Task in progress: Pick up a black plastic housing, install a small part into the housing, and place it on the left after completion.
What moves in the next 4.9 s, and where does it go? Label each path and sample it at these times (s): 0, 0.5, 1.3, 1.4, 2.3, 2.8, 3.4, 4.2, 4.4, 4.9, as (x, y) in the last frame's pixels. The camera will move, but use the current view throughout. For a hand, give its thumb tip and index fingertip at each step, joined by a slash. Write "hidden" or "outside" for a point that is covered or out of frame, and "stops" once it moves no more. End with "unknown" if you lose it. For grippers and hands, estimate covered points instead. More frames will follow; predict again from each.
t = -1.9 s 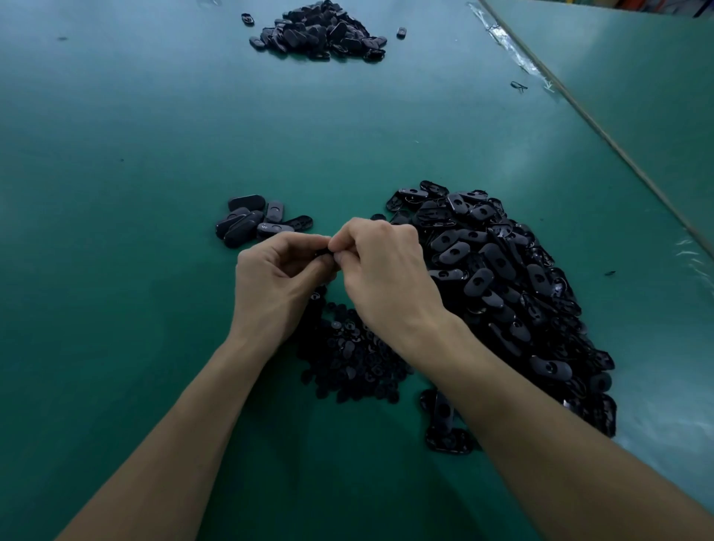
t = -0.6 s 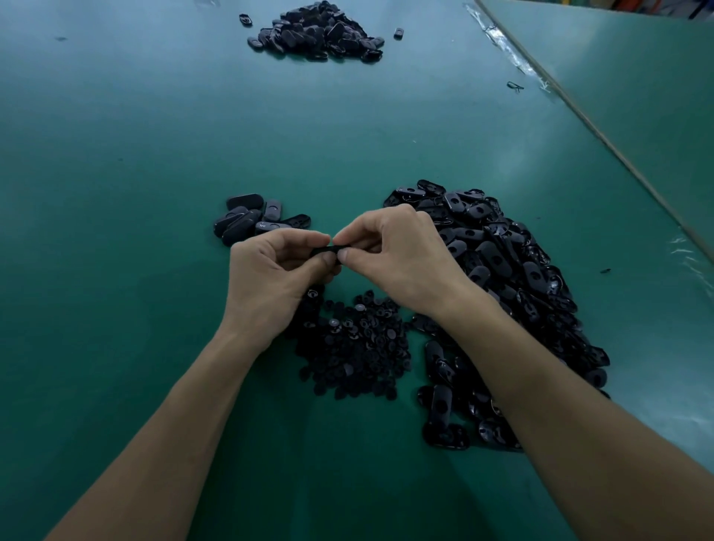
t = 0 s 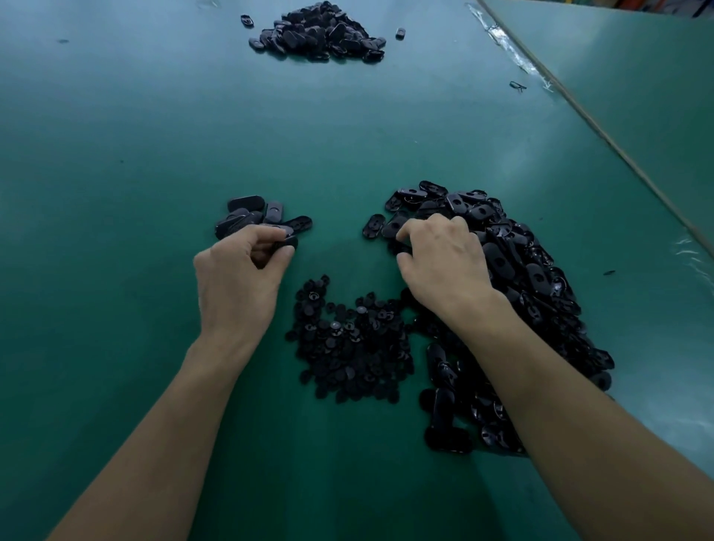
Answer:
black oval plastic housing: hidden hidden (332, 240) (332, 243) (319, 241) (321, 240) (322, 246) (333, 254) stops
left hand: (292, 244)/(288, 227) (276, 246)/(276, 239) (329, 244)/(329, 235) (324, 242)/(324, 229) (307, 235)/(309, 224) (314, 240)/(307, 233) (324, 250)/(319, 238) (335, 261)/(334, 248) (337, 259)/(333, 248) (330, 254)/(324, 244)
right hand: (403, 244)/(405, 230) (414, 230)/(406, 227) (337, 228)/(345, 229) (334, 233)/(347, 235) (334, 302)/(342, 299) (329, 249)/(325, 239) (339, 237)/(324, 230) (346, 249)/(347, 238) (346, 248)/(346, 235) (337, 251)/(332, 251)

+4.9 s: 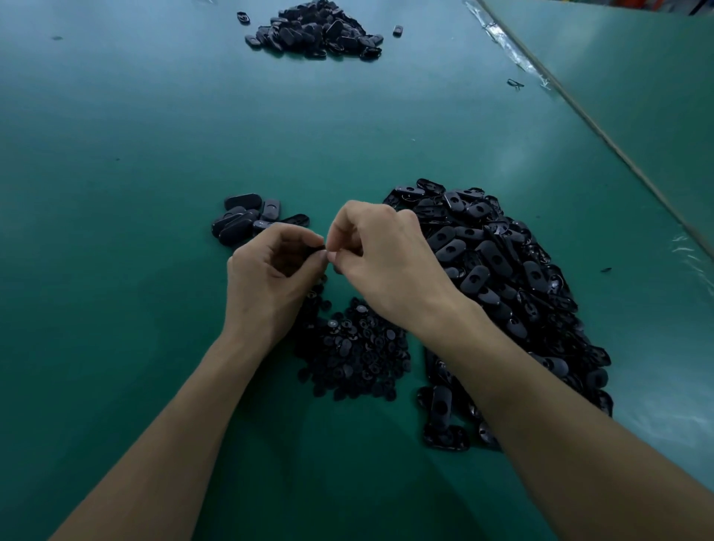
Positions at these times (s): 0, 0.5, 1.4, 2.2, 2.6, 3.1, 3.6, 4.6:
black oval plastic housing: (326, 249) (322, 246) (305, 238) (270, 234) (285, 238) hidden hidden hidden
black oval plastic housing: hidden hidden hidden (380, 223) (372, 206) (321, 228) (325, 234) (317, 239)
left hand: (328, 252)/(322, 241) (325, 254)/(311, 237) (300, 239)/(296, 231) (271, 241)/(265, 223) (285, 238)/(285, 239) (304, 236)/(311, 236) (321, 237)/(320, 226) (301, 231)/(308, 219)
right hand: (335, 248)/(330, 249) (334, 249)/(330, 243) (391, 239)/(387, 206) (392, 211)/(392, 211) (384, 200)/(385, 210) (335, 221)/(333, 226) (326, 239)/(319, 221) (322, 259)/(333, 247)

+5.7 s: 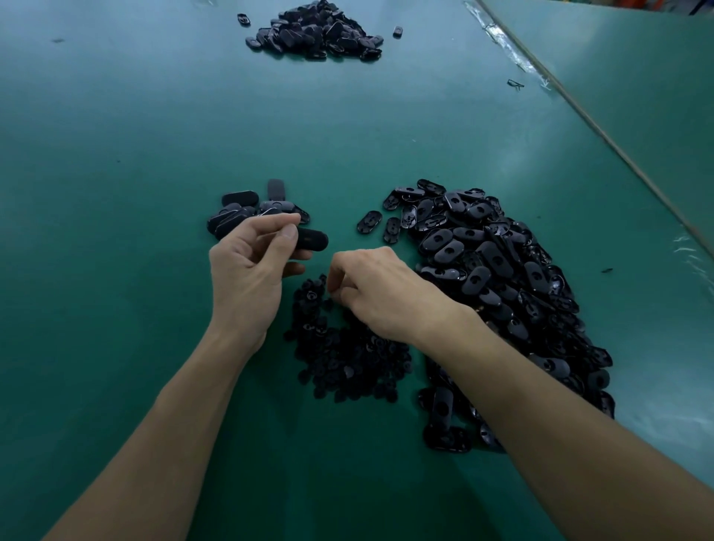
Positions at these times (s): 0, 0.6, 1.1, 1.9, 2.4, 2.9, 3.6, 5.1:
black oval plastic housing: (310, 240) (308, 238) (314, 237) (323, 245) (321, 248) (320, 247) (315, 252) (344, 263)
small round black insert: hidden hidden (328, 270) (330, 251) (328, 245) hidden hidden hidden
left hand: (289, 227)/(300, 219) (287, 226)/(297, 220) (300, 236)/(299, 227) (320, 251)/(315, 237) (328, 256)/(324, 236) (325, 256)/(322, 236) (326, 257)/(320, 245) (345, 269)/(346, 250)
right hand: (336, 291)/(331, 293) (336, 265)/(339, 277) (335, 261)/(325, 267) (341, 245)/(332, 243) (340, 244)/(325, 239) (342, 247)/(330, 246) (336, 249)/(319, 249) (357, 267)/(353, 265)

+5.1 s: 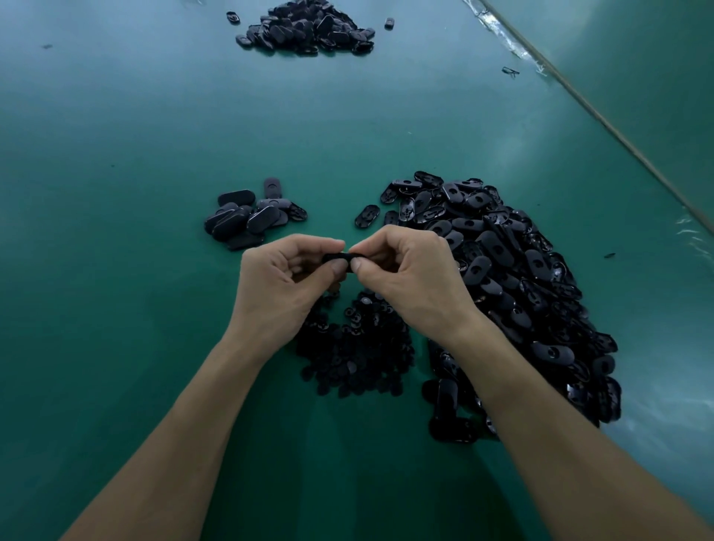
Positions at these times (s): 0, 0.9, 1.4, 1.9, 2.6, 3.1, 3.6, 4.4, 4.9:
black oval plastic housing: (343, 259) (337, 257) (257, 222) (247, 223) hidden hidden hidden hidden hidden
black oval plastic housing: hidden hidden hidden hidden (430, 217) (428, 218) (425, 209) (330, 244) (319, 240)
left hand: (344, 265)/(343, 245) (339, 256)/(338, 244) (262, 226)/(264, 212) (261, 236)/(229, 200) (305, 244)/(309, 236) (308, 246)/(314, 237) (325, 250)/(330, 244) (317, 239)/(317, 226) (308, 233)/(306, 223)
right hand: (356, 262)/(352, 260) (354, 254)/(345, 246) (410, 241)/(414, 214) (416, 220)/(418, 213) (444, 197)/(438, 190) (437, 200)/(433, 192) (439, 203)/(430, 193) (339, 247)/(341, 222) (342, 281)/(348, 273)

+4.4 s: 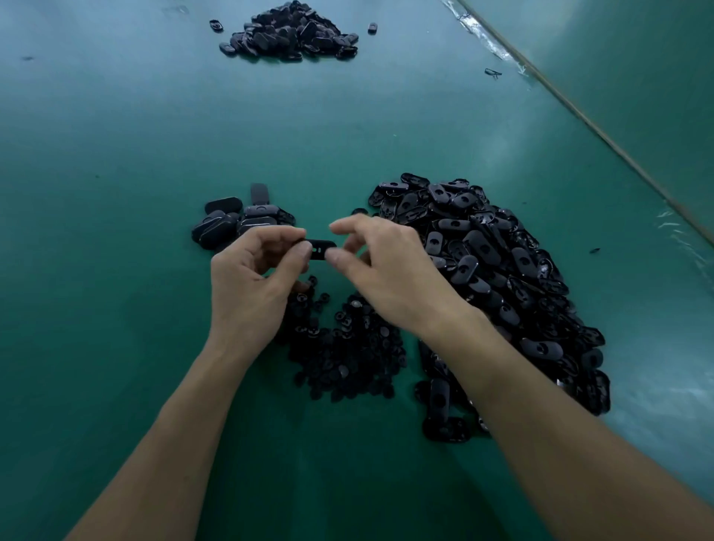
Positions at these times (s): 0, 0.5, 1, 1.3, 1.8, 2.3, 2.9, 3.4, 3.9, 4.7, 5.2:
black oval plastic housing: (318, 249) (307, 245) (310, 248) (309, 248) (304, 244) (304, 244) (311, 246) (310, 246) (313, 245) (316, 249) (309, 250)
small round black insert: hidden hidden (339, 286) (339, 284) (341, 248) (316, 241) hidden hidden hidden hidden hidden
left hand: (305, 243)/(304, 231) (296, 238)/(293, 229) (299, 240)/(296, 231) (298, 238)/(296, 230) (292, 236)/(289, 228) (298, 242)/(296, 224) (314, 251)/(308, 236) (314, 252)/(308, 238) (317, 252)/(310, 240) (323, 258)/(318, 242) (318, 260)/(311, 245)
right hand: (328, 251)/(329, 226) (332, 284)/(338, 277) (344, 279)/(343, 277) (343, 278)/(343, 277) (349, 243)/(332, 238) (327, 236)/(314, 229) (325, 243)/(317, 240) (325, 247)/(319, 247) (326, 239)/(321, 244) (335, 239)/(322, 238) (327, 246)/(316, 241)

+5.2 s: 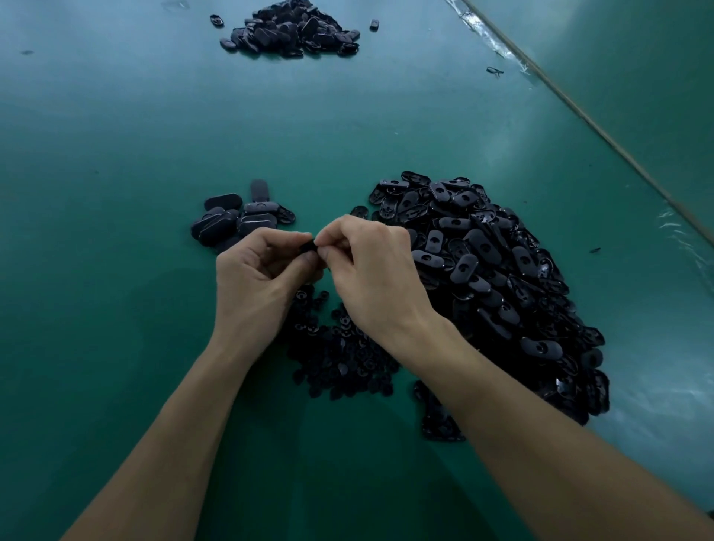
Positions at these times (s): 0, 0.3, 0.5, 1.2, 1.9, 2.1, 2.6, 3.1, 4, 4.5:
small round black insert: hidden hidden hidden hidden hidden hidden (319, 254) (332, 242) (329, 241) (311, 240)
left hand: (318, 258)/(311, 242) (315, 249)/(303, 238) (315, 247)/(304, 237) (312, 250)/(309, 235) (313, 250)/(314, 236) (312, 251)/(314, 235) (311, 254)/(314, 240) (298, 239)/(304, 226) (301, 240)/(296, 234) (305, 244)/(298, 238)
right hand: (328, 243)/(316, 239) (327, 244)/(307, 232) (323, 241)/(308, 234) (329, 241)/(316, 236) (334, 240)/(319, 238) (329, 244)/(317, 239) (327, 255)/(319, 250) (334, 238)/(319, 214) (329, 243)/(315, 229) (317, 240)/(315, 237)

